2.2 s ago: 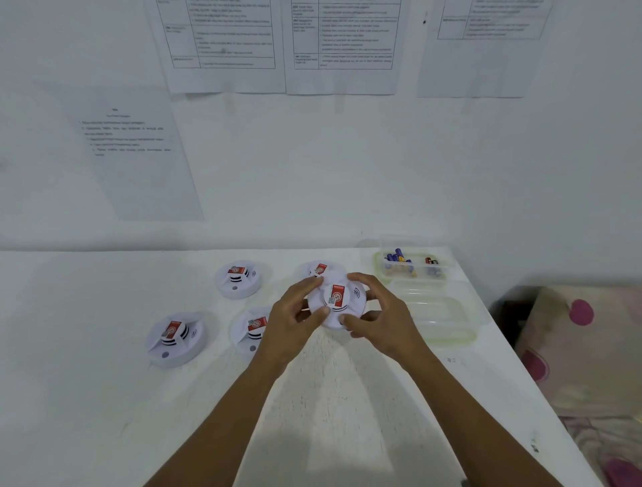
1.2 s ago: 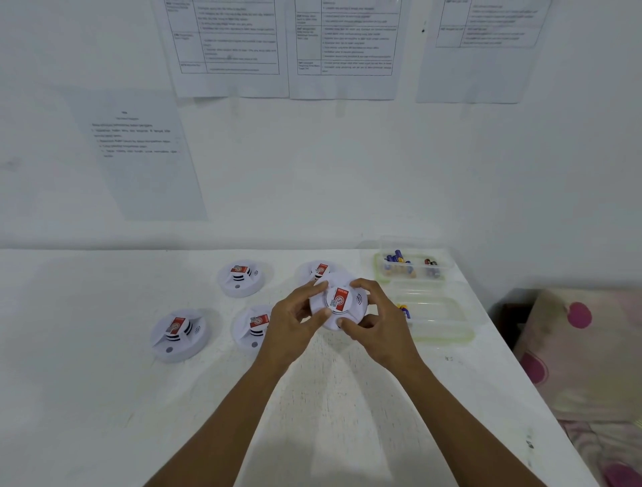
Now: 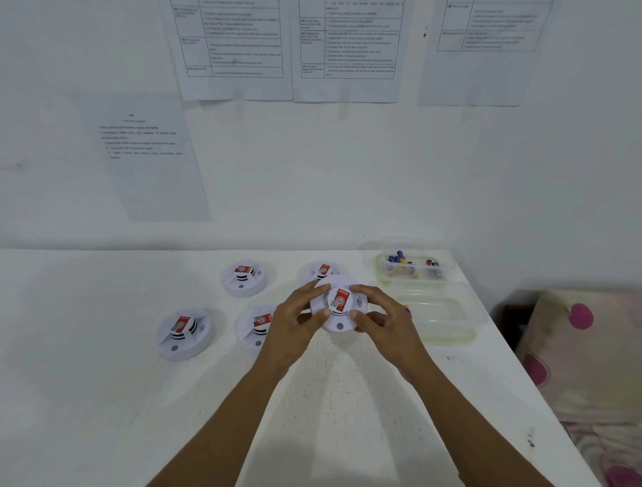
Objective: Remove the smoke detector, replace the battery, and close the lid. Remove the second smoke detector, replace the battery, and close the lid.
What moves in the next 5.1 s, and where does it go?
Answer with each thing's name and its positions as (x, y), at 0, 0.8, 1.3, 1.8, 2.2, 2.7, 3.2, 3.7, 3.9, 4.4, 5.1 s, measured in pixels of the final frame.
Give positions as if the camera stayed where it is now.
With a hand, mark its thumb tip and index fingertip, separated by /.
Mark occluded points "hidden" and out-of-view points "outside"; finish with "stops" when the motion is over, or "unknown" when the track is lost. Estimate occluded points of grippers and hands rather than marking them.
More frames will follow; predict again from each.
white round smoke detector: (339, 304) (338, 312) (339, 314) (339, 316) (340, 313) (338, 310) (336, 319) (340, 333) (340, 325) (336, 323) (331, 324)
white round smoke detector: (258, 327) (258, 327) (258, 327) (258, 327) (258, 327) (258, 327) (258, 327) (258, 327) (258, 327) (267, 326) (250, 313)
left hand: (329, 308)/(328, 283) (328, 311)/(327, 288) (329, 315)/(328, 291) (331, 318)/(328, 293) (330, 315)/(327, 290) (330, 313)/(327, 287) (327, 322)/(325, 298) (335, 333)/(333, 313) (332, 326)/(329, 307) (294, 333)/(285, 312) (243, 287)/(261, 279)
right hand: (352, 313)/(350, 291) (351, 316)/(350, 294) (354, 320)/(352, 298) (352, 321)/(350, 300) (352, 317)/(351, 295) (349, 318)/(350, 293) (346, 327)/(348, 302) (348, 337)/(349, 318) (348, 325)/(349, 310) (349, 334)/(340, 315) (248, 323)/(259, 298)

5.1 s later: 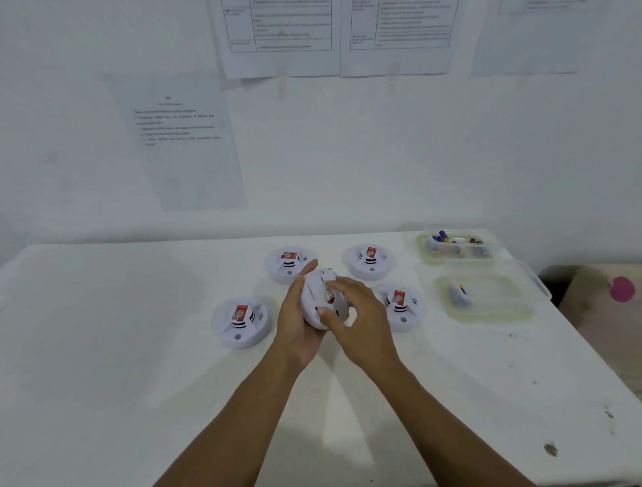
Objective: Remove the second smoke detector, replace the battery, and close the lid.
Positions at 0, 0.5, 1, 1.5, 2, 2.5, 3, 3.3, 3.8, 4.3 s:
white round smoke detector: (322, 298) (309, 305) (287, 295) (313, 289) (319, 291) (382, 284) (448, 280) (444, 274) (452, 262) (456, 261)
white mounting plate lid: (328, 296) (355, 312) (332, 318) (322, 326) stops
red battery: hidden (313, 311) (317, 307) (321, 303) (326, 298) (414, 294) (484, 291) (474, 292) hidden hidden
blue and red battery: hidden (316, 319) (321, 314) (327, 310) (332, 306) (386, 299) (448, 294) (443, 288) (451, 277) (455, 277)
left hand: (307, 272)/(321, 264) (294, 280)/(314, 275) (262, 275)/(286, 265) (297, 266)/(315, 259) (304, 269)/(322, 262) (355, 264)/(378, 256) (423, 255)/(433, 250) (417, 251)/(429, 246) (428, 243)/(434, 235) (426, 242)/(442, 235)
right hand: (320, 308)/(326, 283) (340, 305)/(335, 296) (337, 294)/(328, 294) (308, 306)/(321, 279) (317, 307)/(330, 282) (418, 278)/(411, 265) (475, 287)/(481, 284) (471, 285)/(471, 284) (465, 274)/(462, 271) (467, 263)/(470, 266)

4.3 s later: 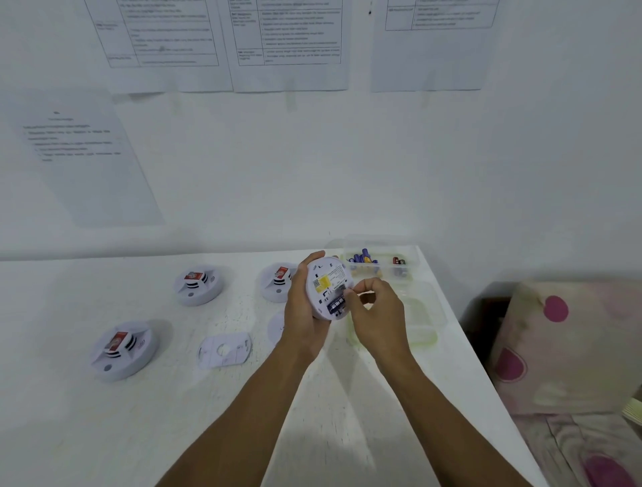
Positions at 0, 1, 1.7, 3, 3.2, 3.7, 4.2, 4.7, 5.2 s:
white round smoke detector: (329, 288) (328, 285) (329, 263) (329, 264) (329, 263) (320, 266) (316, 269) (315, 257) (313, 260)
blue and red battery: (337, 304) (382, 318) stops
red battery: hidden (396, 260) hidden (376, 237) (362, 242) (331, 276) (322, 282) (323, 270) (322, 272)
black battery: hidden (401, 262) (401, 262) (401, 262) (401, 262) (401, 262) (401, 262) (394, 261) (387, 259)
left hand: (308, 267)/(327, 258) (306, 265)/(324, 257) (311, 244)/(326, 238) (311, 247)/(326, 240) (311, 245)/(327, 238) (301, 246)/(319, 237) (291, 249)/(311, 239) (294, 238)/(313, 230) (296, 240)/(311, 234)
right hand: (350, 289)/(353, 293) (383, 309)/(382, 310) (399, 258)/(390, 253) (380, 245)/(372, 233) (371, 253)/(358, 238) (340, 273)/(341, 259) (338, 289)/(328, 274) (405, 256)/(392, 257) (379, 255)/(378, 250)

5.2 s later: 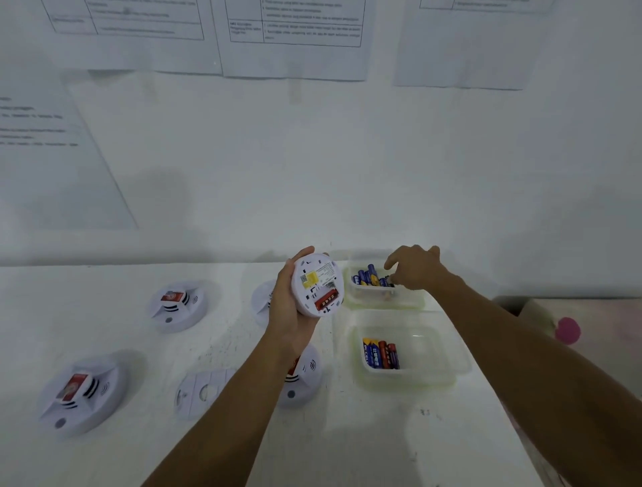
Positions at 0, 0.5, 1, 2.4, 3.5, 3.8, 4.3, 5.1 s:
white round smoke detector: (317, 285) (313, 286) (326, 292) (310, 320) (134, 352) (187, 356) (213, 367) (160, 382)
white mounting plate lid: (205, 393) (205, 393) (205, 393) (205, 393) (241, 360) (230, 350) (222, 366) (179, 371)
red battery: (326, 299) (322, 299) (336, 307) (319, 337) (224, 366) (197, 374) hidden hidden
black battery: (397, 280) (390, 278) (369, 289) (318, 329) (217, 358) (189, 367) hidden hidden
left hand: (297, 263)/(314, 254) (291, 265)/(310, 255) (303, 269)/(325, 258) (284, 293)/(310, 279) (102, 323)/(140, 311) (164, 326)/(198, 310) (185, 340)/(219, 325) (142, 347)/(173, 336)
right hand: (389, 274)/(386, 267) (392, 276)/(388, 272) (370, 282)/(365, 277) (305, 333)/(344, 283) (209, 362)/(222, 344) (212, 345)/(221, 321) (191, 385)/(211, 347) (141, 383)/(170, 352)

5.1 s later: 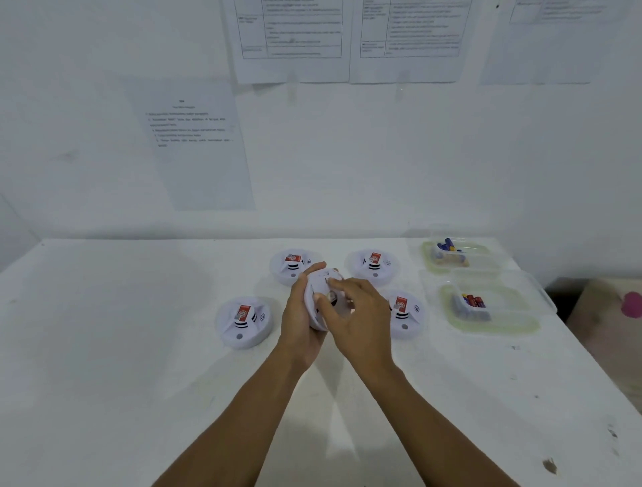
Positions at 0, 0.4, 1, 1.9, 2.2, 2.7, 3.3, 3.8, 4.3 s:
left hand: (311, 275)/(330, 269) (294, 260)/(326, 256) (325, 312)/(319, 284) (326, 313)/(319, 286) (327, 314)/(320, 287) (323, 313)/(320, 287) stops
right hand: (318, 295)/(328, 280) (320, 285)/(340, 263) (336, 318)/(345, 284) (333, 321)/(347, 288) (331, 321)/(346, 290) (348, 312)/(345, 292) (347, 314)/(345, 291) (347, 310)/(347, 289) (345, 309)/(344, 289)

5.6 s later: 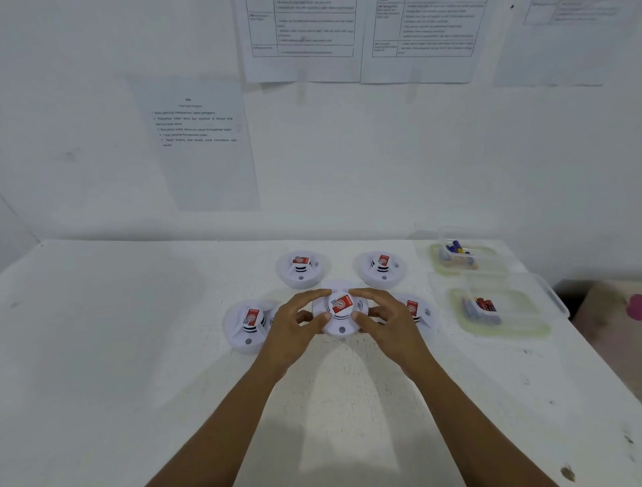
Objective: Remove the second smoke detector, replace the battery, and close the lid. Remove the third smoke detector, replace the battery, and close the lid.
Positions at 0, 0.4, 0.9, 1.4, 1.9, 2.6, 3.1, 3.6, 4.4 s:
white round smoke detector: (340, 309) (338, 312) (334, 322) stops
white round smoke detector: (251, 325) (251, 325) (251, 325) (251, 325) (248, 319) (239, 309) (238, 308) (194, 306) (304, 298)
white mounting plate lid: hidden hidden hidden hidden hidden (248, 307) (246, 304) (263, 326) (241, 335)
left hand: (329, 308)/(326, 289) (329, 321)/(324, 294) (328, 325)/(326, 305) (294, 320)/(296, 299) (273, 324)/(270, 301) (231, 282)/(251, 272) (226, 282)/(248, 274) (175, 285)/(201, 274) (290, 275)/(312, 262)
right hand: (352, 311)/(352, 291) (349, 317)/(349, 294) (344, 326)/(343, 308) (347, 321)/(346, 303) (324, 318)/(320, 302) (237, 322)/(253, 289) (241, 315)/(246, 295) (271, 302)/(265, 306) (301, 317)/(317, 292)

